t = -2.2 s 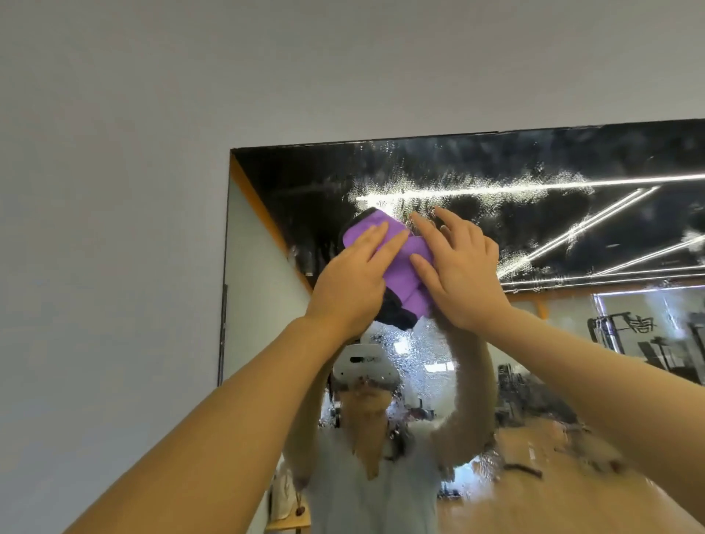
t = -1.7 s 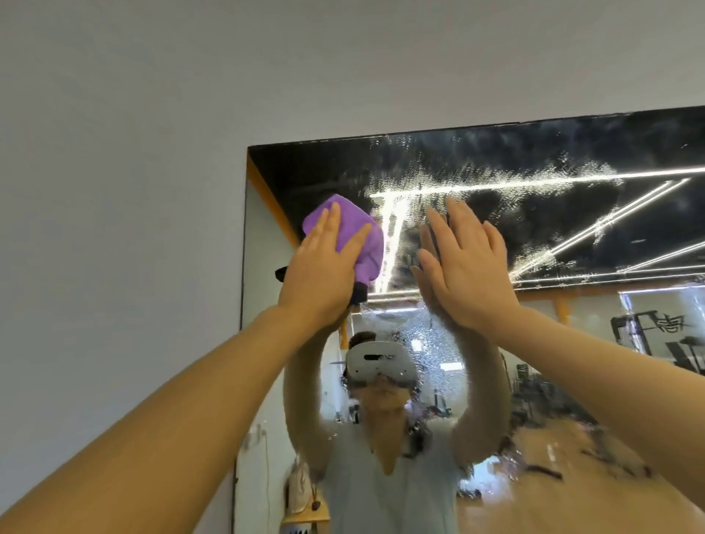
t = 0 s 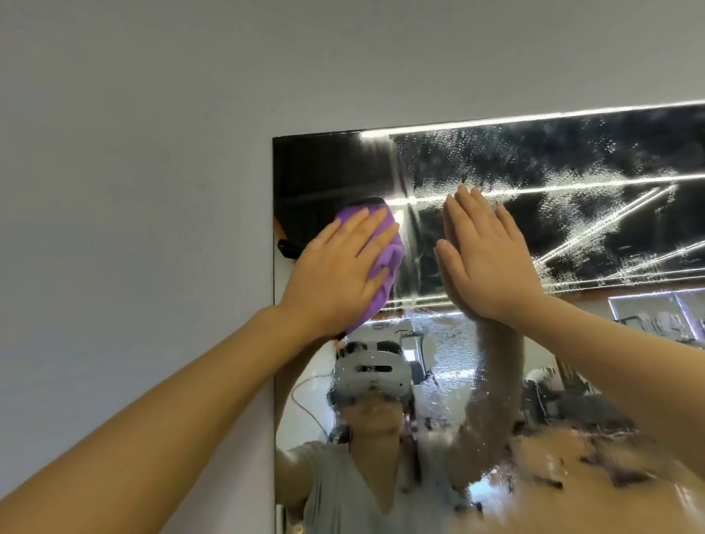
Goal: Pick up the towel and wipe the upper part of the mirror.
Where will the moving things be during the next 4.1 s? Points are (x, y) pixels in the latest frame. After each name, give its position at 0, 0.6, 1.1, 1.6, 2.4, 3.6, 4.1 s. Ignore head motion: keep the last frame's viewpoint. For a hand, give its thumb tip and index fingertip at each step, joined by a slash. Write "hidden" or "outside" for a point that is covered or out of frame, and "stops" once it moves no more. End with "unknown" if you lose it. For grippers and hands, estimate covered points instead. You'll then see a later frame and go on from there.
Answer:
purple towel with black trim: (361, 262) (332, 213) (302, 179) (324, 238) (378, 233) (389, 218) (464, 211)
left hand: (384, 268)/(383, 233) (355, 203)/(349, 164) (324, 168)/(312, 130) (353, 229)/(341, 188) (407, 228)/(396, 186) (356, 228)/(341, 187) (381, 178)/(378, 148)
right hand: (441, 237)/(451, 196) (441, 237)/(451, 193) (441, 238)/(451, 196) (440, 239)/(449, 196) (442, 237)/(450, 195) (382, 208)/(395, 179) (437, 216)/(449, 171)

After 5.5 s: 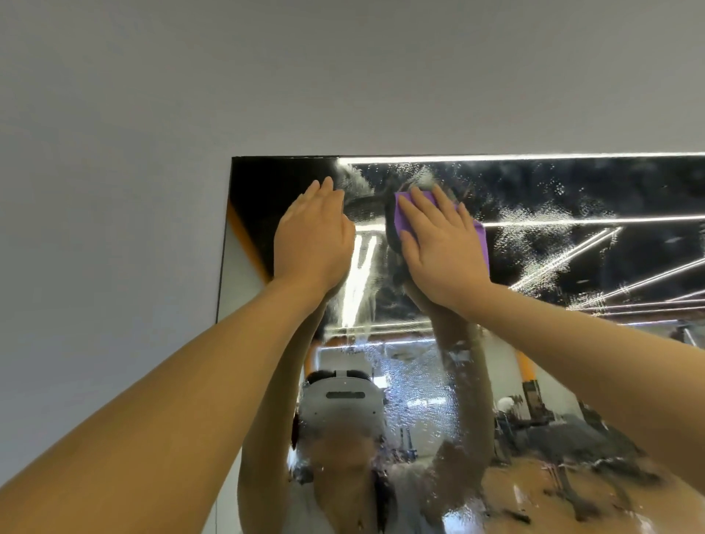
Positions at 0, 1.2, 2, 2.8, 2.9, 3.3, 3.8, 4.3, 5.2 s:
purple towel with black trim: (436, 237) (381, 227) (443, 254) (485, 246) (485, 221) (493, 220) (510, 255) (508, 194) (536, 215)
left hand: (341, 208)/(335, 180) (314, 202)/(302, 155) (348, 218)/(350, 187) (371, 201)/(366, 178) (385, 200)/(374, 171) (419, 218)/(403, 186) stops
right hand: (403, 229)/(401, 196) (350, 231)/(337, 196) (412, 252)/(405, 218) (450, 241)/(446, 209) (452, 212)/(452, 181) (460, 210)/(459, 178) (479, 250)/(471, 215) (479, 188)/(475, 158) (505, 212)/(498, 179)

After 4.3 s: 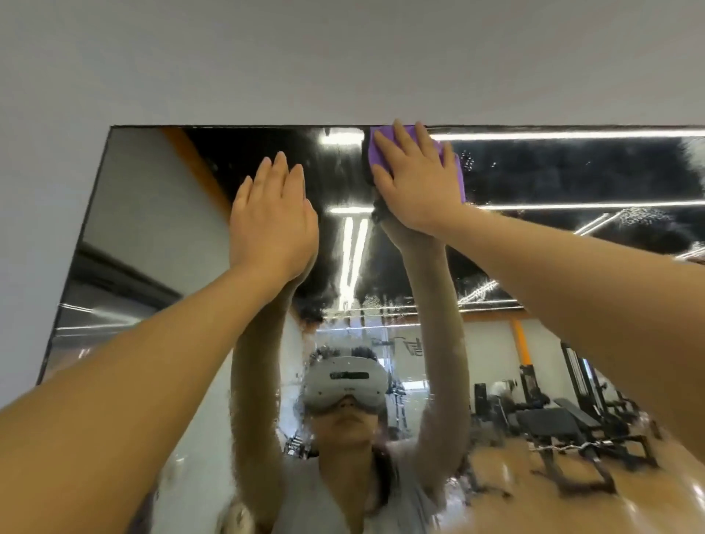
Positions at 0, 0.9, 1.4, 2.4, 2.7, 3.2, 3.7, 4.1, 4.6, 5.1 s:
purple towel with black trim: (414, 170) (440, 192) (448, 185) (477, 181) (482, 180) (495, 157) (523, 199) (533, 160) (561, 201) (564, 164)
left hand: (302, 195)/(291, 158) (303, 195)/(293, 161) (301, 195)/(292, 161) (394, 198)/(380, 164) (392, 198)/(379, 162) (396, 198)/(382, 163) (394, 198)/(380, 162) (393, 198)/(379, 162) (456, 187)/(447, 153) (489, 198)/(478, 163)
right hand: (378, 162)/(381, 130) (402, 188)/(402, 152) (414, 181)/(412, 145) (444, 176)/(440, 141) (450, 175)/(447, 141) (464, 150)/(462, 118) (489, 199)/(480, 165) (502, 154)/(500, 125) (529, 200)/(522, 166) (536, 158)/(531, 127)

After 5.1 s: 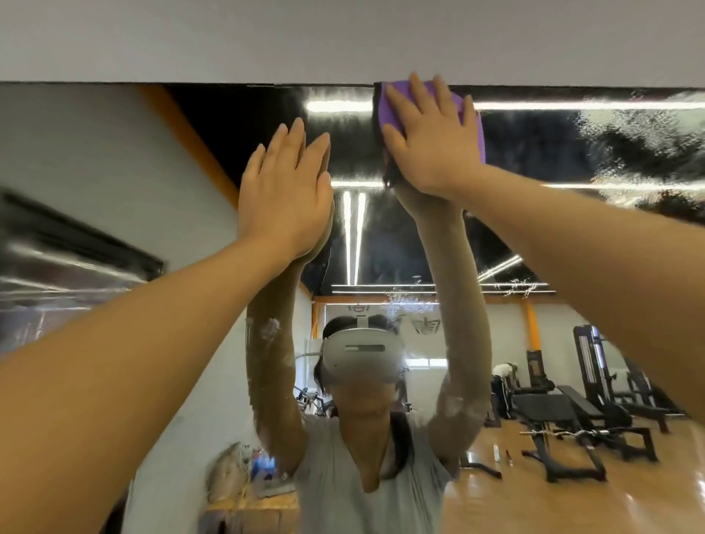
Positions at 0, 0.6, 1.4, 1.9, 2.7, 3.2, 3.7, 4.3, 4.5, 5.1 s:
purple towel with black trim: (428, 130) (451, 120) (489, 141) (522, 220) (554, 185) (572, 129) (600, 209) (619, 172) (632, 194) (651, 155)
left hand: (321, 167)/(318, 127) (322, 168)/(318, 127) (321, 169)/(317, 127) (318, 169)/(315, 130) (455, 189)/(436, 146) (458, 189)/(439, 146) (458, 193)/(438, 151) (456, 192)/(437, 148) (457, 192)/(438, 148) (461, 194)/(436, 155)
right hand: (389, 122)/(395, 86) (411, 116)/(420, 81) (450, 131)/(458, 95) (477, 218)/(480, 178) (514, 177)/(518, 137) (535, 122)/(541, 87) (561, 206)/(559, 164) (589, 168)/(590, 129) (600, 196)/(593, 155) (613, 154)/(617, 117)

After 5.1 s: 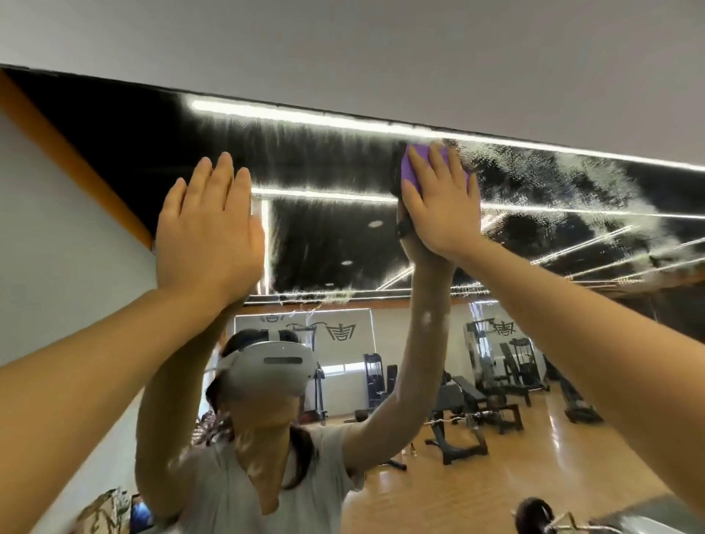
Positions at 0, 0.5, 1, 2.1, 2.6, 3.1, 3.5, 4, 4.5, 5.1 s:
purple towel with black trim: (435, 185) (460, 197) (467, 178) (509, 223) (513, 175) (534, 210) (537, 173) (570, 229) (559, 169) (584, 184)
left hand: (252, 212)/(236, 170) (404, 205)/(383, 162) (403, 220)/(379, 181) (409, 223)/(378, 185) (408, 224)/(379, 184) (488, 213)/(473, 170) (501, 219)/(482, 176) (501, 219)/(481, 177) (498, 219)/(478, 178) (506, 220)/(474, 181)
right hand: (406, 182)/(412, 150) (431, 190)/(432, 157) (439, 170)/(439, 138) (486, 222)/(478, 186) (489, 168)/(489, 138) (510, 207)/(506, 173) (518, 167)/(521, 139) (555, 232)/(544, 198) (544, 164)/(543, 137) (565, 180)/(561, 152)

